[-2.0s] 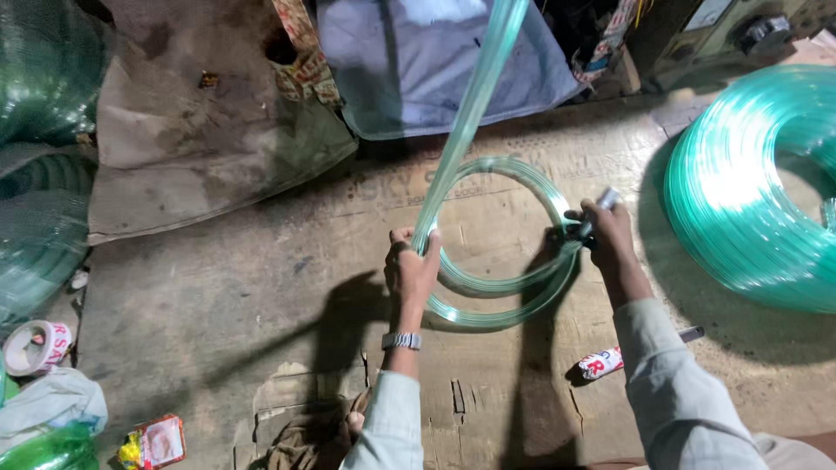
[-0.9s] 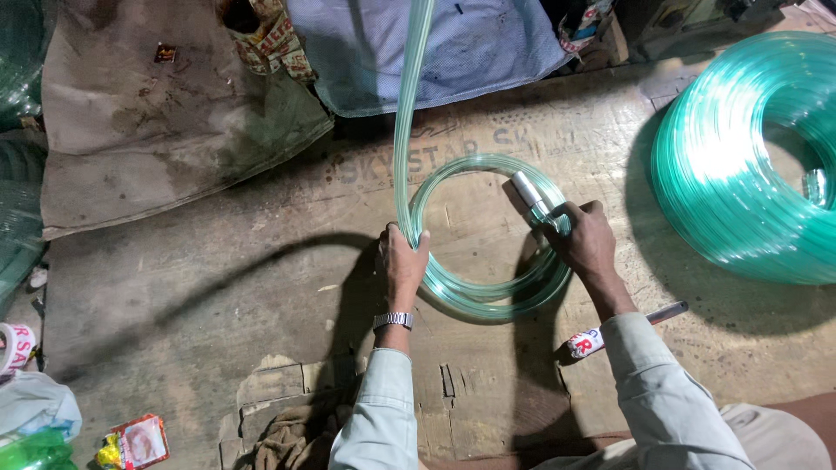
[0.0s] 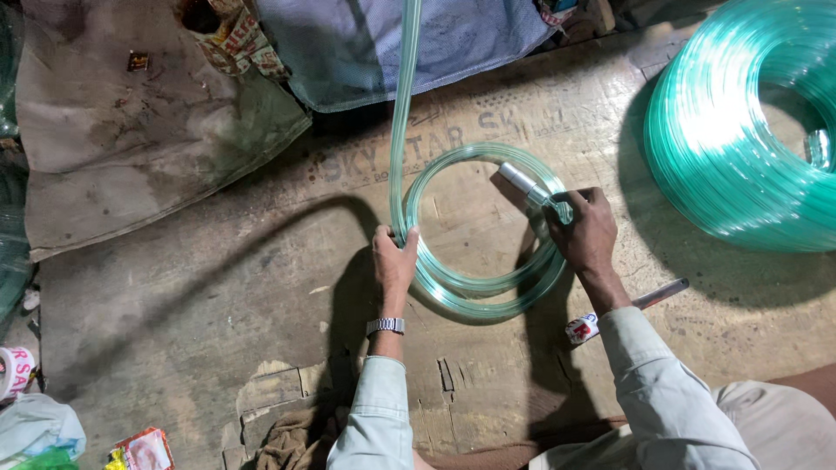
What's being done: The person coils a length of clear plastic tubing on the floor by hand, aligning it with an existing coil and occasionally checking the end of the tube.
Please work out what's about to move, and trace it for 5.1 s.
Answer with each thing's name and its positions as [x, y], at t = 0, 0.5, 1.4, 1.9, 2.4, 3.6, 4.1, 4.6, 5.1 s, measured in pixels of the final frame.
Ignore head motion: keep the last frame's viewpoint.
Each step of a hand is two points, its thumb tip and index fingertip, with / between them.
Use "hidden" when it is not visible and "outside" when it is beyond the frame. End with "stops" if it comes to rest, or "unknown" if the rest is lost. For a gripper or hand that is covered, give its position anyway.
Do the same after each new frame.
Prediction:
clear green plastic tubing with metal end: [468, 153] [461, 150] [461, 150] [467, 151] [481, 148] [478, 145] [482, 145] [488, 141] [501, 139]
left hand: [413, 228]/[396, 232] [399, 218]/[383, 225] [401, 196]/[391, 188] [400, 197]/[395, 178] [399, 196]/[410, 181] [400, 235]/[388, 213] [397, 221]/[389, 203] [399, 196]/[406, 177] [420, 177]/[417, 159]

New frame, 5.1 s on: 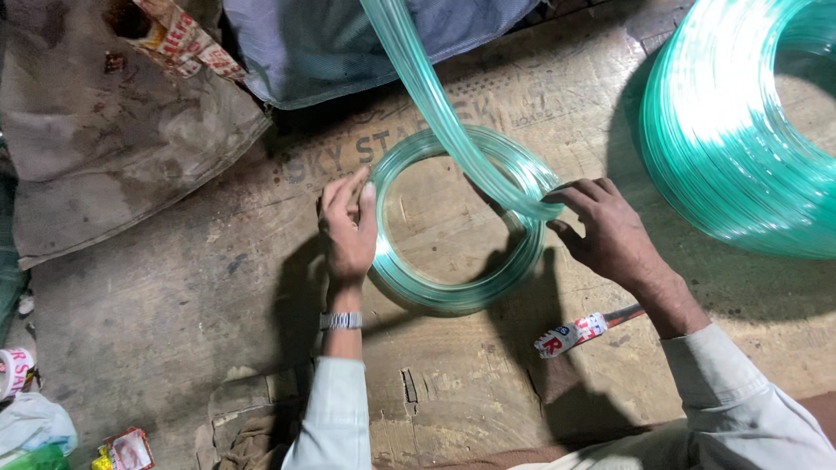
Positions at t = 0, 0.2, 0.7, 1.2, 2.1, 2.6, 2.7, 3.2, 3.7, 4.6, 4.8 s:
left hand: [366, 187]/[366, 166] [418, 170]/[386, 104] [542, 286]/[554, 257] [470, 306]/[499, 298] [460, 314]/[478, 307] [388, 271]/[389, 245] [391, 272]/[394, 250] [370, 271]/[367, 250] [367, 273]/[367, 254] [361, 265]/[349, 252] [359, 252]/[338, 240]
right hand: [553, 224]/[546, 197] [560, 233]/[541, 216] [561, 210]/[575, 200] [560, 201]/[570, 188] [548, 236]/[563, 205] [547, 242]/[561, 200] [548, 244]/[560, 201] [553, 238]/[560, 211] [515, 310]/[509, 300] [511, 315]/[496, 293] [486, 326]/[477, 306]

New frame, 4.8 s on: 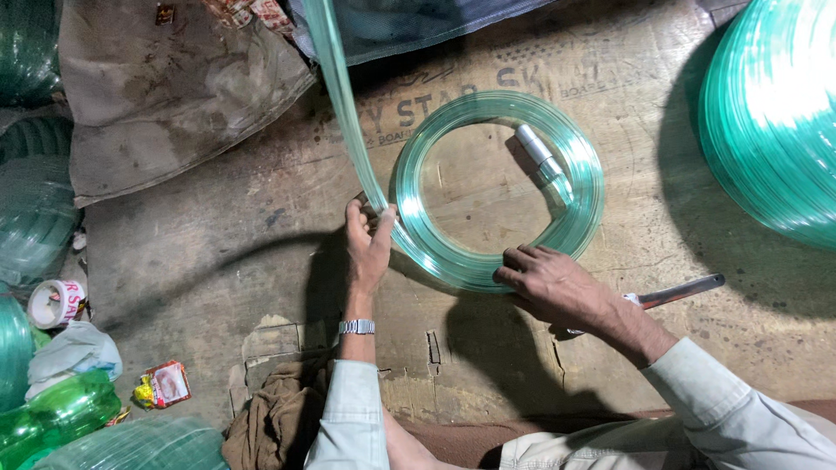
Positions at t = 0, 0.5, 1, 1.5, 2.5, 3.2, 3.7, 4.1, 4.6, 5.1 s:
clear green plastic tubing with metal end: [486, 108] [488, 107] [489, 109] [492, 108] [484, 107] [484, 109] [484, 107] [478, 104] [460, 99] [455, 108]
left hand: [394, 215]/[373, 202] [388, 206]/[374, 200] [391, 200]/[373, 184] [390, 195]/[375, 176] [391, 198]/[380, 180] [391, 200]/[383, 180] [389, 198]/[382, 180] [387, 196]/[380, 178] [379, 170]/[376, 157] [375, 172]/[374, 154]
right hand: [513, 299]/[505, 279] [506, 295]/[493, 281] [510, 296]/[486, 285] [507, 299]/[484, 288] [561, 277]/[544, 245] [589, 205]/[603, 178] [587, 198]/[602, 169] [588, 185]/[604, 151] outside outside

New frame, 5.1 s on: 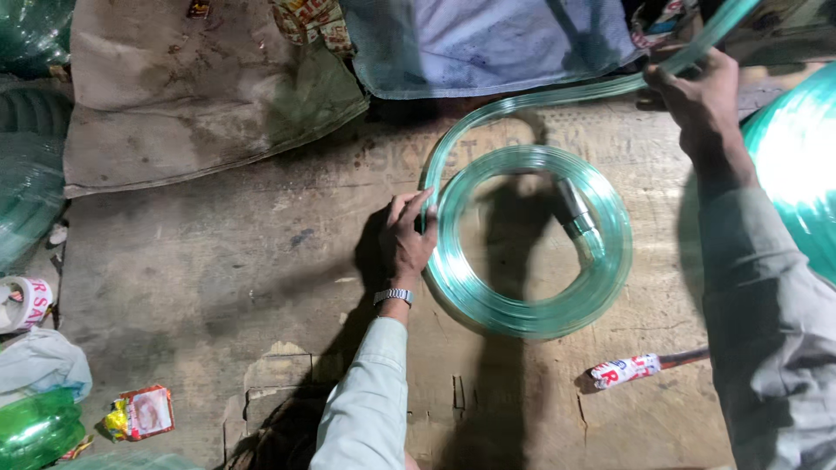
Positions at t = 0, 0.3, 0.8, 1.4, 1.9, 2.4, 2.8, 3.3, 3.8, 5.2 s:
clear green plastic tubing with metal end: [520, 159] [527, 159] [538, 157] [537, 159] [541, 155] [550, 155] [561, 153] [608, 164] [600, 171] [593, 166]
left hand: [430, 207]/[432, 189] [432, 211]/[438, 194] [435, 210]/[438, 192] [436, 197]/[444, 182] [427, 214]/[429, 195] [438, 234]/[437, 206] [444, 226]/[438, 204] [775, 230]/[701, 183] [713, 338]/[713, 305] [615, 327]/[587, 309]
right hand: [641, 66]/[652, 60] [689, 110]/[697, 106] [687, 160]/[693, 148] [657, 203]/[672, 189] [666, 226]/[675, 205] [665, 260]/[671, 237] [657, 268]/[667, 247] [655, 253]/[660, 243] [688, 244]/[682, 236] [637, 278]/[654, 249]

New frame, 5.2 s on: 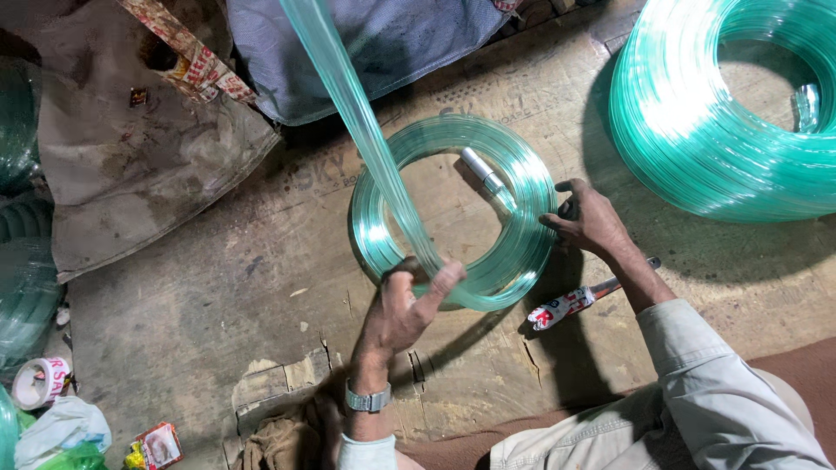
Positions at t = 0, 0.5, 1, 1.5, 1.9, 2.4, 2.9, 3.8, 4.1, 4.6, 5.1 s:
left hand: [456, 266]/[452, 259] [380, 222]/[388, 210] [365, 234]/[372, 227] [355, 238]/[356, 227] [355, 245]/[349, 221] [346, 234]/[337, 229] [348, 240]/[335, 242] [347, 226]/[326, 216] [347, 226]/[331, 213] [349, 228]/[336, 211] [349, 222]/[336, 201]
right hand: [544, 222]/[558, 191] [543, 225]/[561, 202] [554, 237]/[563, 228] [532, 258]/[540, 255] [509, 302]/[501, 293] [491, 300]/[487, 289] [480, 304]/[474, 301] [469, 317]/[448, 305] [459, 318]/[442, 309] [461, 317]/[438, 309] [445, 317]/[437, 306]

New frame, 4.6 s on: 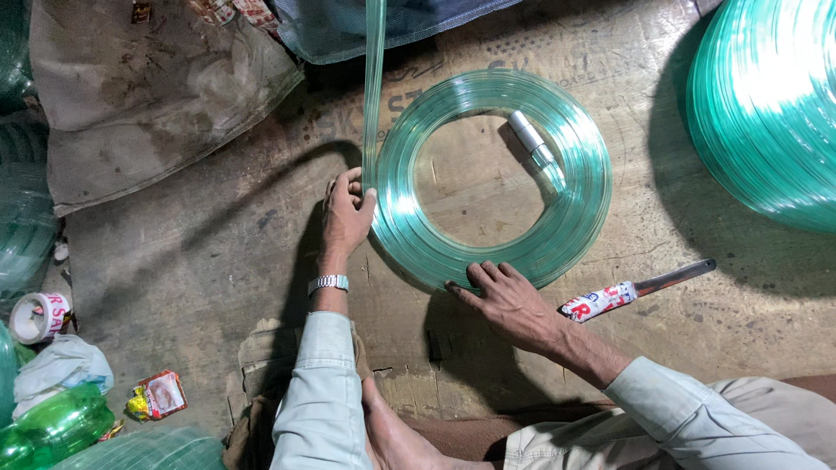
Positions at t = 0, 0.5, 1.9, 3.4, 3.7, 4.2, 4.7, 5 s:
clear green plastic tubing with metal end: [481, 91] [484, 91] [436, 95] [454, 92] [460, 91] [462, 90] stops
left hand: [371, 194]/[357, 173] [371, 187]/[358, 162] [360, 162]/[362, 146] [367, 151]/[377, 132] [370, 151]/[381, 133] [370, 149]/[380, 131] [366, 178]/[368, 155] [369, 166]/[372, 143]

